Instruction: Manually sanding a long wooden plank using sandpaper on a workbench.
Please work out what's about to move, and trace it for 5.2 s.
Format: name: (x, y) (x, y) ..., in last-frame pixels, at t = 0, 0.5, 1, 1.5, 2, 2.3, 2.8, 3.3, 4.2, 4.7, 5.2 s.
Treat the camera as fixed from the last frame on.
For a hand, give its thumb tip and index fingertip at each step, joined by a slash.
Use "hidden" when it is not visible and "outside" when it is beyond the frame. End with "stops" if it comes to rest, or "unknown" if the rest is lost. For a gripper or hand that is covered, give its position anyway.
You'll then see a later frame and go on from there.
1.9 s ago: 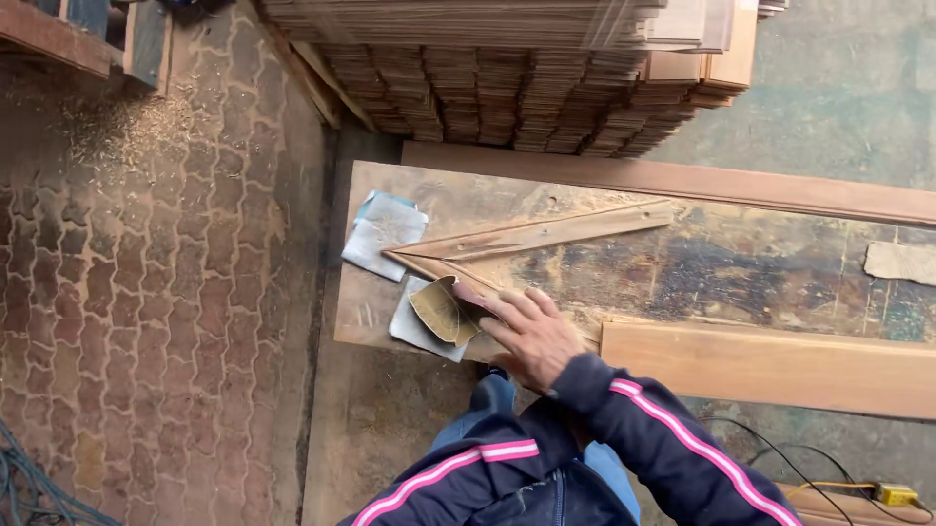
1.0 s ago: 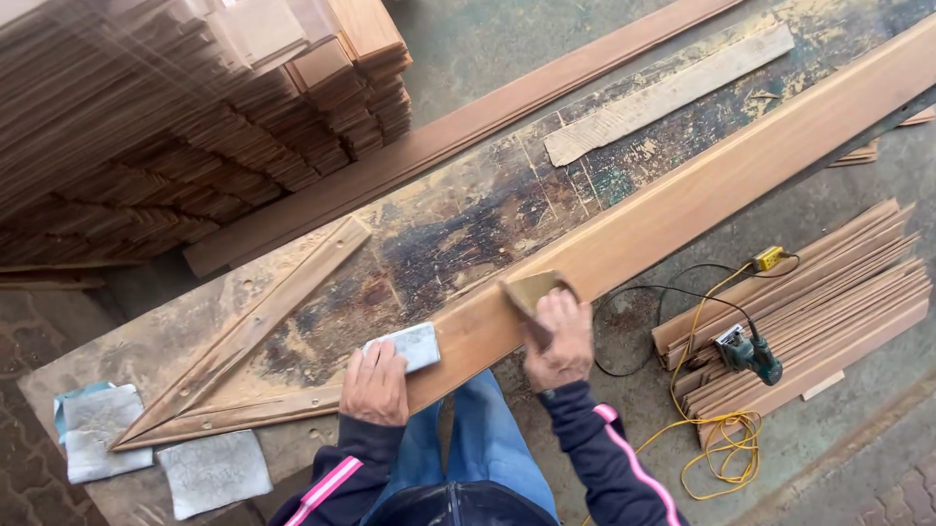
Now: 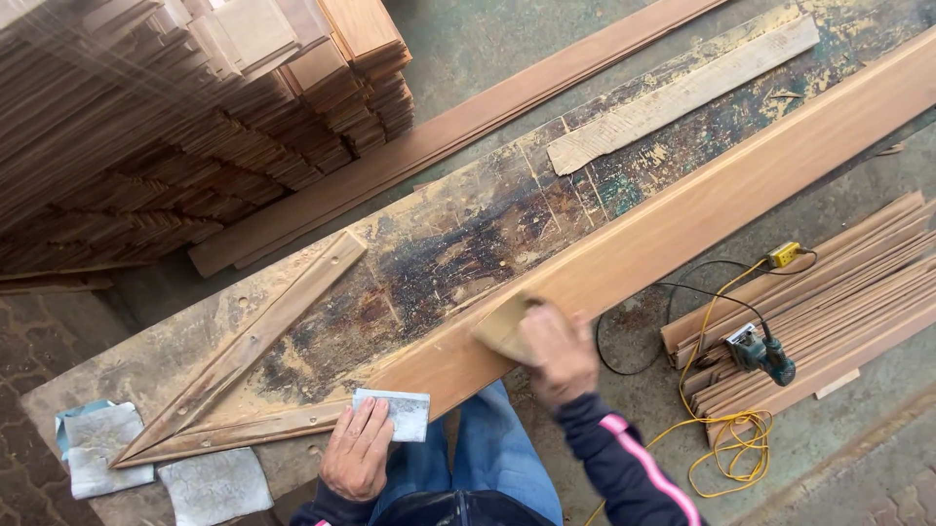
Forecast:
curled brown sandpaper: (510, 327) (552, 300) (480, 353) (588, 271) (645, 262) (564, 323) (629, 269) (615, 294) (274, 495) (202, 489) (202, 489)
folded pale blue sandpaper: (395, 415) (397, 414) (393, 414) (392, 414) (389, 418) (355, 427) (291, 472) outside outside outside (564, 344)
left hand: (381, 434)/(387, 416) (386, 433)/(392, 415) (381, 430)/(388, 413) (380, 434)/(387, 417) (378, 443)/(382, 426) (346, 452)/(343, 441) (285, 498)/(274, 494) outside outside outside (418, 453)/(397, 404)
right hand: (536, 345)/(525, 322) (560, 326)/(546, 297) (508, 359)/(497, 337) (603, 289)/(589, 269) (627, 288)/(627, 262) (579, 343)/(570, 323) (617, 283)/(623, 274) (584, 327)/(597, 309) outside/(251, 520) outside/(225, 505) (566, 365)/(568, 339)

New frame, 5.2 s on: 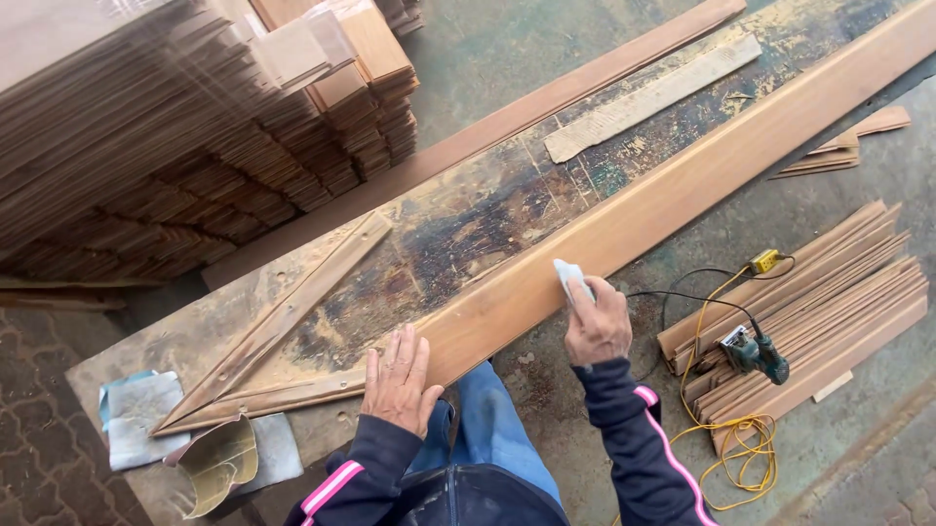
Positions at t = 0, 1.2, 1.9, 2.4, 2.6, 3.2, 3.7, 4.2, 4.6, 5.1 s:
folded pale blue sandpaper: (572, 281) (560, 223) (432, 341) (468, 333) (598, 257) (620, 211) (737, 128) (734, 115) (763, 123) (769, 125)
left hand: (439, 388)/(421, 339) (454, 346)/(398, 315) (385, 384)/(364, 361) (374, 382)/(354, 360) (373, 377)/(353, 355) (472, 335)/(445, 300) (494, 255)/(462, 229) (496, 256)/(465, 236) stops
right hand: (575, 300)/(575, 275) (546, 253)/(542, 244) (450, 375)/(429, 358) (474, 362)/(459, 345) (584, 283)/(583, 269) (605, 233)/(607, 221) (722, 144)/(720, 137) (723, 138)/(725, 123) (743, 160)/(739, 149) (749, 155)/(749, 144)

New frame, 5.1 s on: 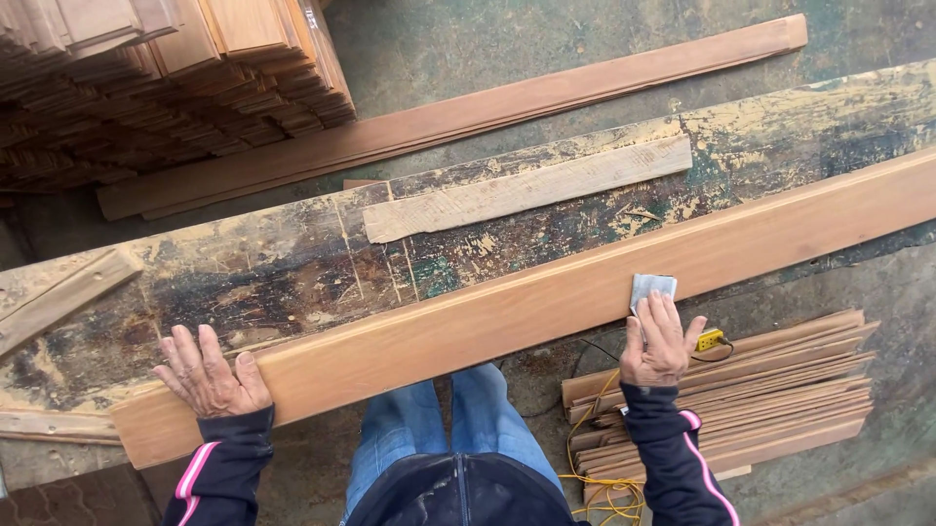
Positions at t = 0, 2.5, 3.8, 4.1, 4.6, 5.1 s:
curled brown sandpaper: hidden hidden outside (279, 268) (674, 268) (482, 329)
folded pale blue sandpaper: (654, 292) (689, 189) hidden (314, 519) (324, 380) (330, 386)
left hand: (245, 354)/(204, 328) (429, 372)/(373, 370) unknown
right hand: (617, 318)/(621, 306) (693, 220)/(692, 198) outside (282, 322)/(258, 311) (713, 281)/(673, 265) (534, 337)/(488, 329)

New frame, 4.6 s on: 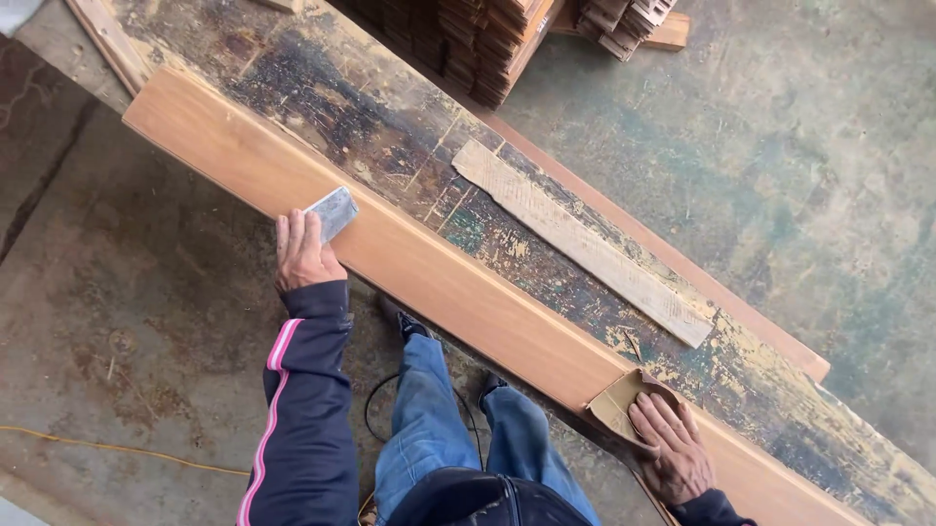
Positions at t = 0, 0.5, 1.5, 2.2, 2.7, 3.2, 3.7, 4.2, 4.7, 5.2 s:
curled brown sandpaper: (632, 409) (463, 308) (535, 363) (427, 273) (533, 364) (605, 378) (587, 378) (597, 408) (672, 440) outside
folded pale blue sandpaper: (331, 215) (328, 223) (332, 221) (332, 227) (336, 225) (323, 271) (451, 317) (438, 321) (431, 312) (426, 319)
left hand: (323, 237)/(312, 213) (319, 246)/(311, 221) (321, 246)/(313, 219) (323, 251)/(313, 225) (329, 248)/(318, 222) (325, 294)/(320, 278) (436, 352)/(440, 332) (420, 353)/(427, 338) (408, 352)/(419, 338) (402, 358)/(411, 346)
right hand: (646, 447)/(634, 406) (493, 350)/(473, 309) (564, 400)/(534, 354) (468, 309)/(434, 277) (549, 393)/(528, 352) (611, 408)/(603, 371) (608, 431)/(606, 385) (620, 451)/(614, 410) (673, 492)/(687, 446) outside

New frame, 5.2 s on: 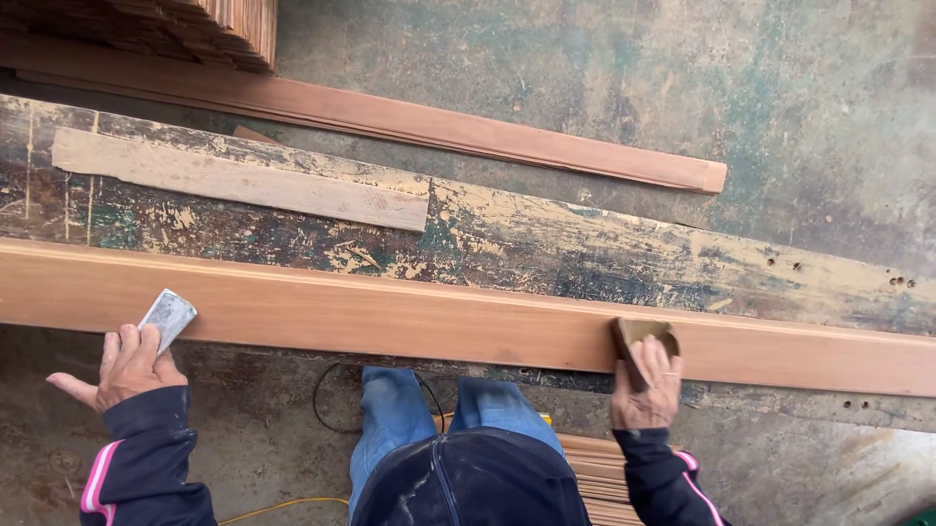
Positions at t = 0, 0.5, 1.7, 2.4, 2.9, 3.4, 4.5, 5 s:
curled brown sandpaper: (645, 348) (642, 361) (122, 278) (6, 276) (28, 261) outside (560, 349) (658, 343)
folded pale blue sandpaper: (167, 319) (165, 318) (46, 487) outside outside outside (148, 350) (358, 349)
left hand: (155, 366)/(155, 350) (158, 354)/(152, 340) (59, 508)/(20, 492) outside outside outside (145, 386)/(136, 363) (347, 382)/(346, 356)
right hand: (608, 369)/(618, 345) (612, 369)/(617, 343) (164, 308)/(108, 284) (47, 293)/outside (71, 284)/(33, 268) (5, 265)/outside (526, 358)/(534, 336) (622, 355)/(637, 336)

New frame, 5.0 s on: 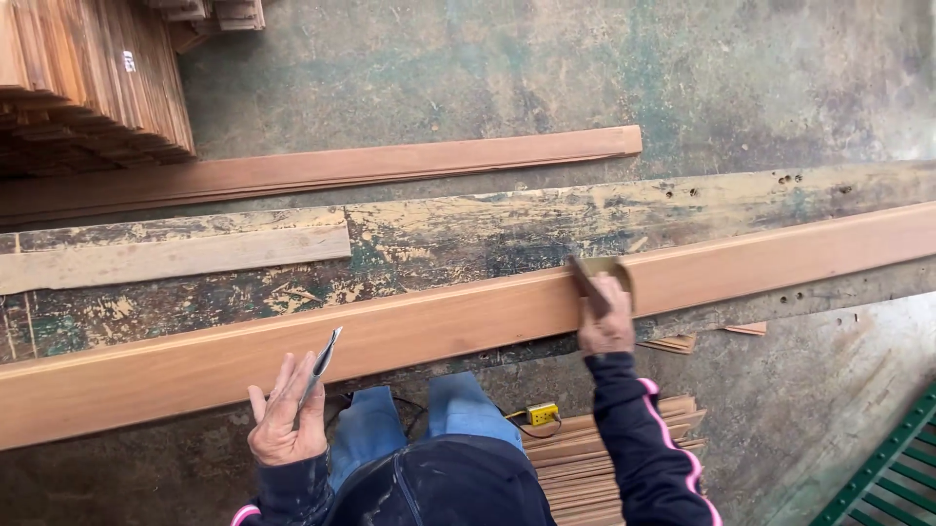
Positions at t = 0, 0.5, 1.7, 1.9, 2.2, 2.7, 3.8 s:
curled brown sandpaper: (600, 282) (521, 328) (649, 274) (561, 287) (681, 270) (590, 312) (431, 292)
folded pale blue sandpaper: (325, 357) (373, 352) (372, 345) (369, 352) (354, 346) (347, 356) outside
left hand: (324, 388)/(315, 364) (372, 386)/(366, 361) (377, 380)/(369, 355) (373, 382)/(365, 360) (366, 381)/(356, 360) (351, 385)/(342, 365) outside
right hand: (574, 303)/(581, 282) (534, 357)/(521, 331) (615, 294)/(623, 277) (550, 313)/(555, 291) (657, 289)/(665, 271) (587, 334)/(586, 315) (426, 318)/(419, 288)

